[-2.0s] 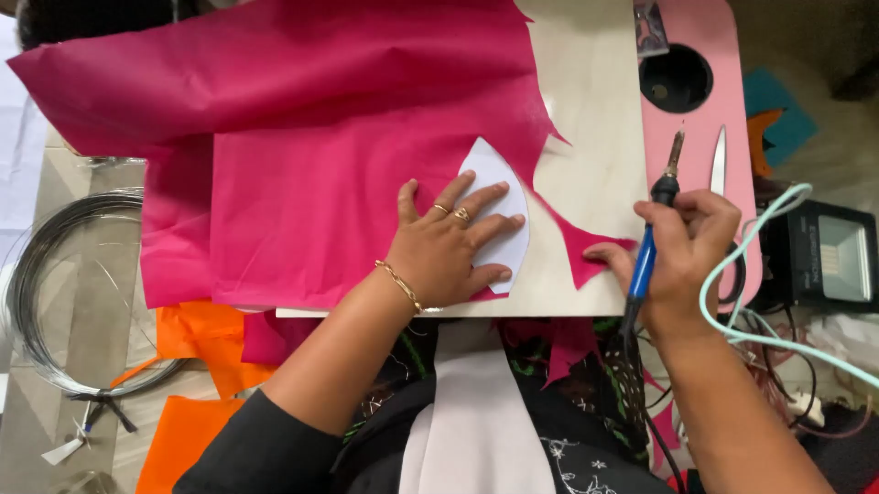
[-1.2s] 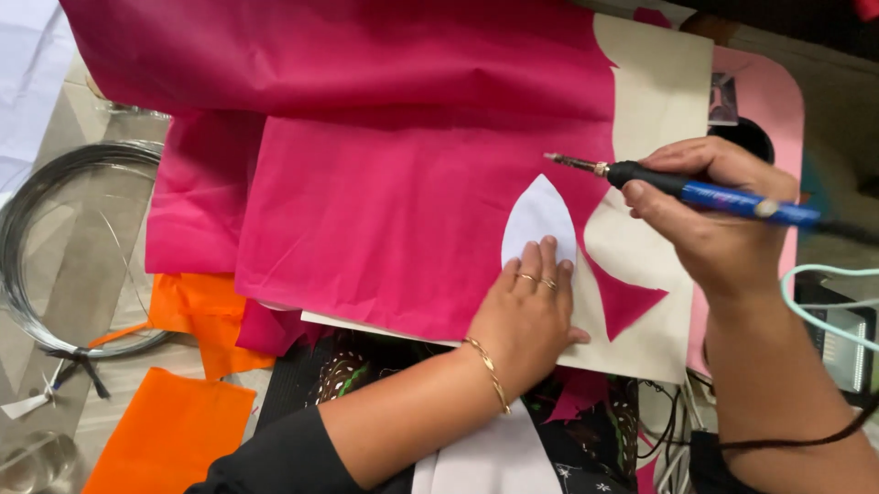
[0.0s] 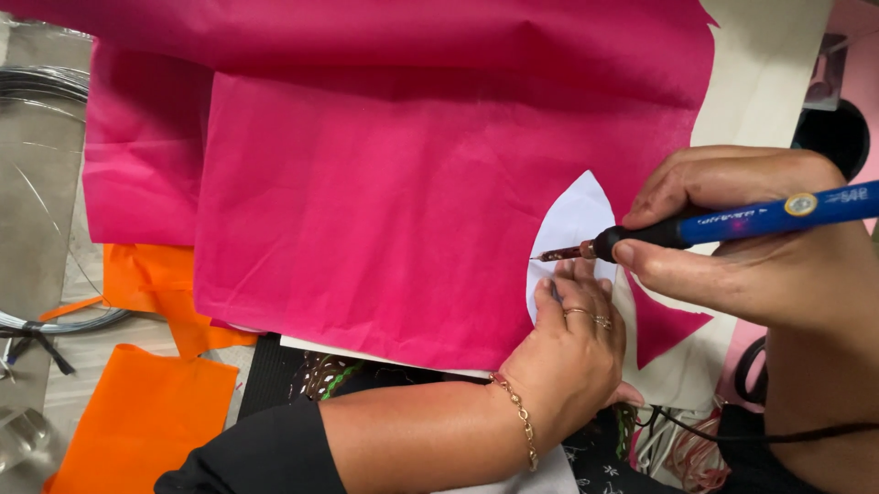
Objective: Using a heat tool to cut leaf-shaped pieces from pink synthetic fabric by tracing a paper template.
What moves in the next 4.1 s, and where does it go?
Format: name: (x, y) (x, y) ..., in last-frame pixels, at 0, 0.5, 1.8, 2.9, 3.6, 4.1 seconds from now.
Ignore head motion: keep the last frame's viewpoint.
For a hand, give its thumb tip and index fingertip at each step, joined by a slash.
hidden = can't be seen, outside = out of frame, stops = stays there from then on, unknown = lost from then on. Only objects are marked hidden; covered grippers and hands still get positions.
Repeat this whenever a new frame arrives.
blue soldering iron: (717, 226) (699, 239) (705, 225) (718, 201) (728, 191) (738, 185)
left hand: (639, 394)/(603, 285) (639, 397)/(606, 286) (647, 399)/(608, 283) (656, 400)/(599, 289) (668, 390)/(603, 257) (675, 380)/(595, 260)
right hand: (608, 246)/(635, 241) (596, 258)/(628, 261) (603, 237)/(629, 240) (614, 210)/(639, 205) (624, 196)/(651, 197) (631, 188)/(661, 193)

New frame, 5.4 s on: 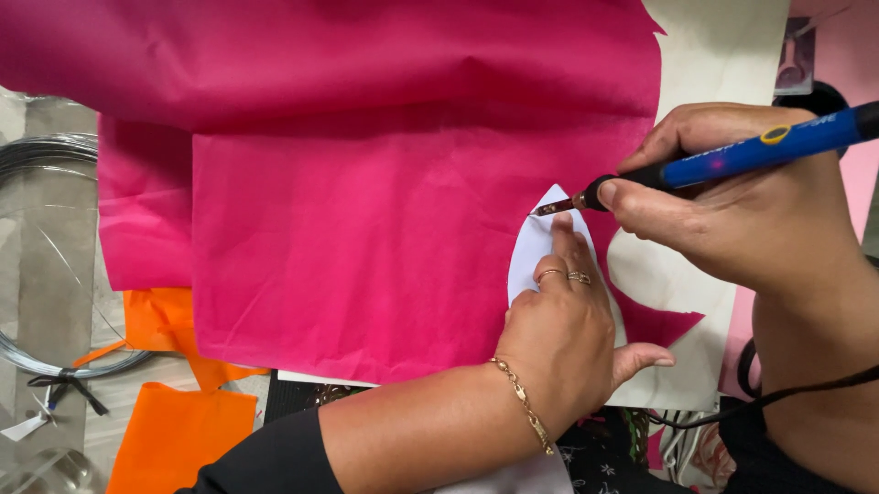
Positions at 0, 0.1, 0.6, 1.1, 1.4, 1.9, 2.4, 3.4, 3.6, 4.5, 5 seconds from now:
blue soldering iron: (698, 167) (699, 167) (710, 158) (719, 150) (723, 147) (733, 139) (737, 132) (749, 134) (752, 154) outside (645, 491)
left hand: (672, 359)/(576, 228) (672, 357)/(576, 228) (674, 357)/(586, 230) (674, 353)/(586, 227) (675, 349)/(596, 222) (677, 347)/(606, 219) (675, 347)/(606, 219) (675, 343)/(602, 218) (671, 340)/(583, 224) (543, 235)/(551, 259) (541, 204)/(555, 226)
right hand: (603, 178)/(632, 179) (604, 176)/(633, 177) (610, 168)/(643, 168) (622, 160)/(647, 161) (625, 157)/(648, 156) (631, 151)/(654, 152) (629, 143)/(656, 147) (640, 145)/(667, 149) (642, 156)/(674, 153) (809, 350)/(850, 352) (583, 410)/(612, 434)

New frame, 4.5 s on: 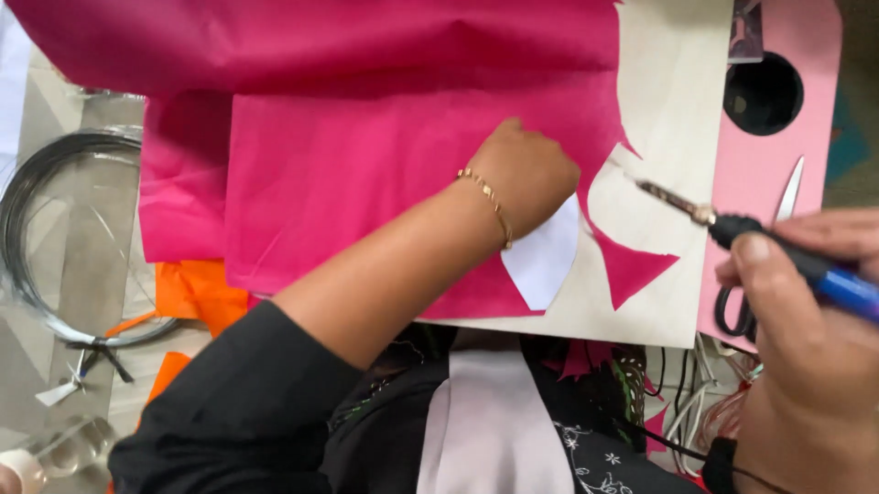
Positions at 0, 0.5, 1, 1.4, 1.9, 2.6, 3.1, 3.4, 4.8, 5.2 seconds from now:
blue soldering iron: (810, 272) (604, 348) (550, 321) (542, 312) (537, 309) (537, 317) (546, 322) (552, 325) (588, 331) (596, 330)
left hand: (529, 183)/(537, 205) (526, 155)/(538, 174) (537, 163)/(548, 176) (548, 160)/(554, 178) (549, 169)/(556, 181) (543, 183)/(548, 186) (540, 190)/(541, 190) (537, 196)/(538, 199) (521, 198)/(523, 205) (517, 203)/(522, 209)
right hand: (748, 236)/(780, 232) (552, 288)/(577, 307) (513, 263)/(531, 279) (505, 255)/(521, 267) (499, 254)/(517, 263) (499, 265)/(514, 278) (505, 270)/(521, 284) (508, 276)/(527, 290) (529, 293)/(550, 301) (533, 297)/(556, 302)

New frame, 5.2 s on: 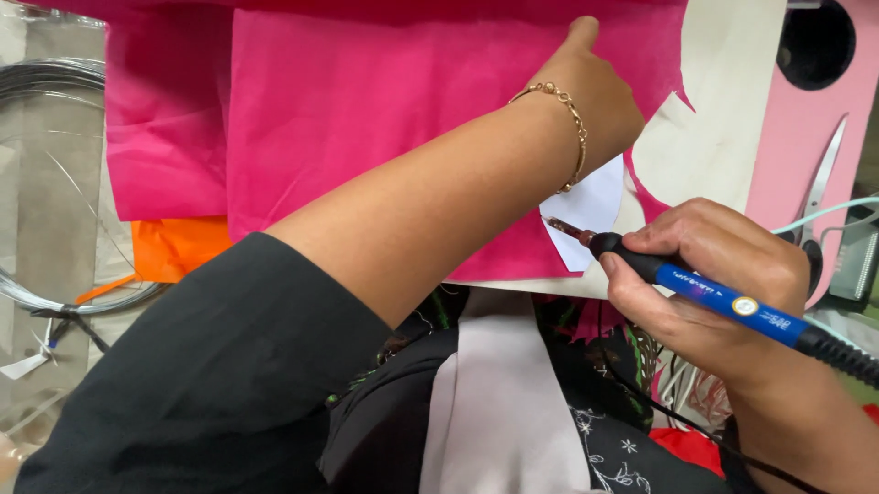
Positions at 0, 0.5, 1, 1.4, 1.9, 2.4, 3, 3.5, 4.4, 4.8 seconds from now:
blue soldering iron: (684, 283) (696, 289) (705, 299) (707, 306) (710, 314) (715, 322) (715, 326) (716, 328) (718, 334) (718, 336)
left hand: (560, 152)/(568, 159) (563, 150)/(568, 158) (548, 148)/(561, 157) (549, 151)/(566, 153) (543, 142)/(559, 154) (534, 140)/(557, 153) (536, 138)/(556, 153) (536, 135)/(554, 151) (547, 187)/(566, 174) (560, 165)/(564, 176)
right hand: (606, 249)/(635, 254) (614, 256)/(644, 258) (621, 267)/(650, 266) (623, 272)/(655, 273) (626, 279)/(654, 280) (627, 283)/(661, 287) (626, 288)/(660, 292) (630, 289)/(664, 293) (630, 289)/(667, 301) (632, 294)/(666, 303)

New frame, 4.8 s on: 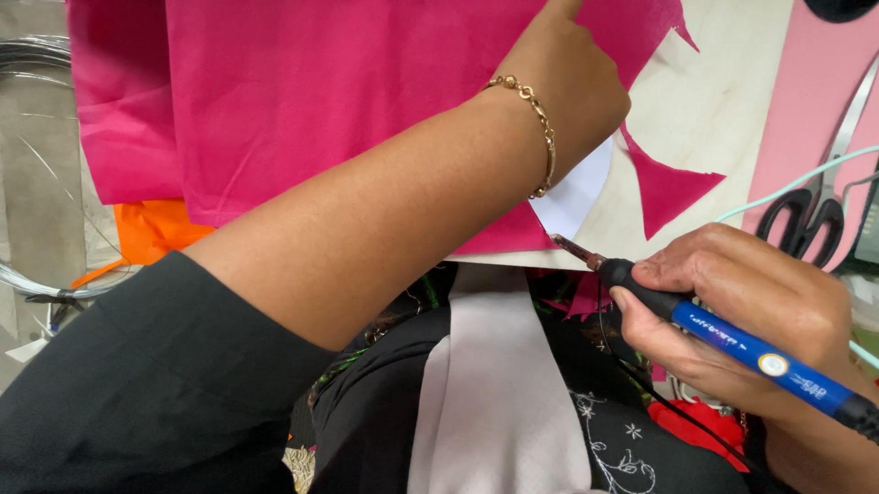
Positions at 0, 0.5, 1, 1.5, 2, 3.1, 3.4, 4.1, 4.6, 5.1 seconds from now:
blue soldering iron: (703, 322) (702, 322) (707, 332) (712, 341) (716, 348) (755, 306) (752, 304) (754, 296) (759, 292) (767, 291)
left hand: (543, 131)/(547, 143) (555, 147)/(536, 154) (555, 144)/(537, 152) (555, 144)/(539, 152) (549, 140)/(538, 152) (549, 141)/(539, 154) (554, 140)/(540, 153) (552, 143)/(544, 148) (549, 135)/(542, 147) (550, 136)/(540, 151)
right hand: (609, 275)/(646, 285) (608, 276)/(651, 289) (615, 286)/(651, 288) (619, 290)/(659, 299) (624, 299)/(659, 302) (653, 276)/(679, 276) (648, 274)/(674, 273) (652, 269)/(678, 268) (658, 270)/(689, 269) (660, 271)/(692, 269)

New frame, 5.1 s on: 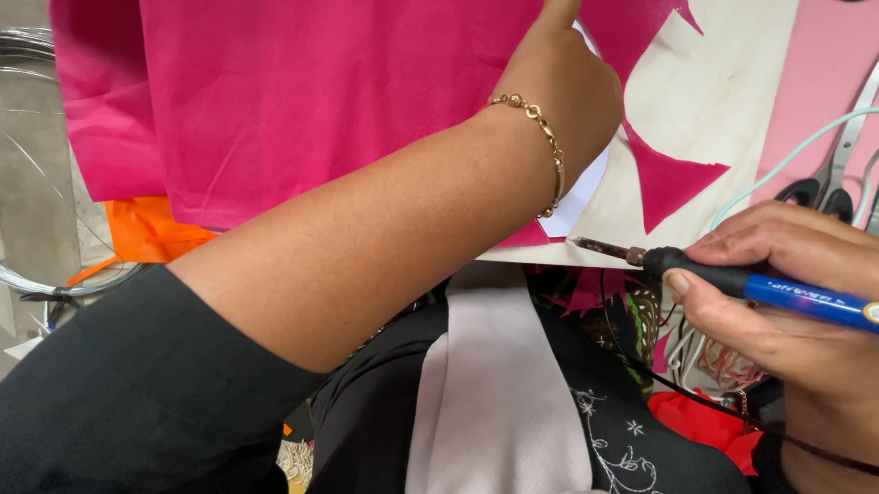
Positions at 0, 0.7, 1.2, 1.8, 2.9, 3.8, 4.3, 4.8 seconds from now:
blue soldering iron: (776, 292) (812, 301) outside outside outside stops
white leaf-shaped paper template: (578, 166) (578, 166) (578, 166) (578, 166) (578, 166) (578, 166) (586, 149) (576, 166)
left hand: (549, 128)/(539, 144) (540, 121)/(535, 144) (560, 205)/(578, 83) (559, 195)/(583, 74) (550, 195)/(586, 57) (555, 199)/(588, 62) (553, 179)/(583, 63) (525, 31)/outside
right hand: (663, 269)/(697, 267) (696, 274)/(730, 267) outside outside (605, 287)/(576, 266) (672, 247)/(666, 202) (576, 238)/(582, 190) (509, 295)/(554, 198)

